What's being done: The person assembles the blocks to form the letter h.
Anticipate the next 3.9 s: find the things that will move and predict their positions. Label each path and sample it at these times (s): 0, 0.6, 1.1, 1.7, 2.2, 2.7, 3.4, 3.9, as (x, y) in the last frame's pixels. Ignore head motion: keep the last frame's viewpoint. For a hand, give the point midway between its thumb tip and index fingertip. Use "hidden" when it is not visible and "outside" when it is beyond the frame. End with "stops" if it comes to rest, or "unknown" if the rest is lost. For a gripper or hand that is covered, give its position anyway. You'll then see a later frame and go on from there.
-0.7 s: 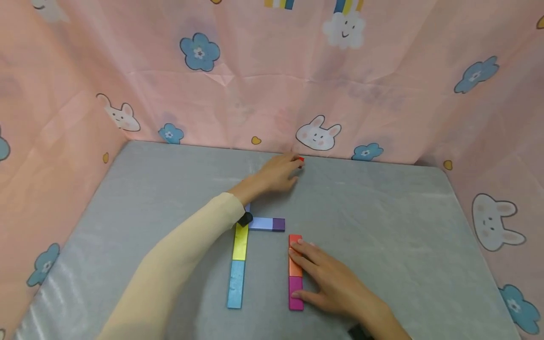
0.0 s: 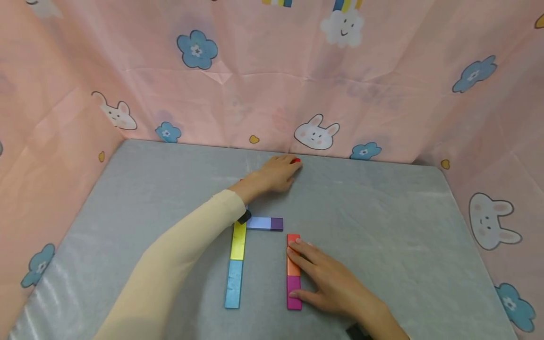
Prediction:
small red cube block: (296, 161) (295, 175) (293, 185) (296, 203) (297, 215) (296, 225) (294, 228) (293, 229)
left hand: (306, 172) (299, 178) (301, 187) (304, 204) (304, 217) (304, 226) stops

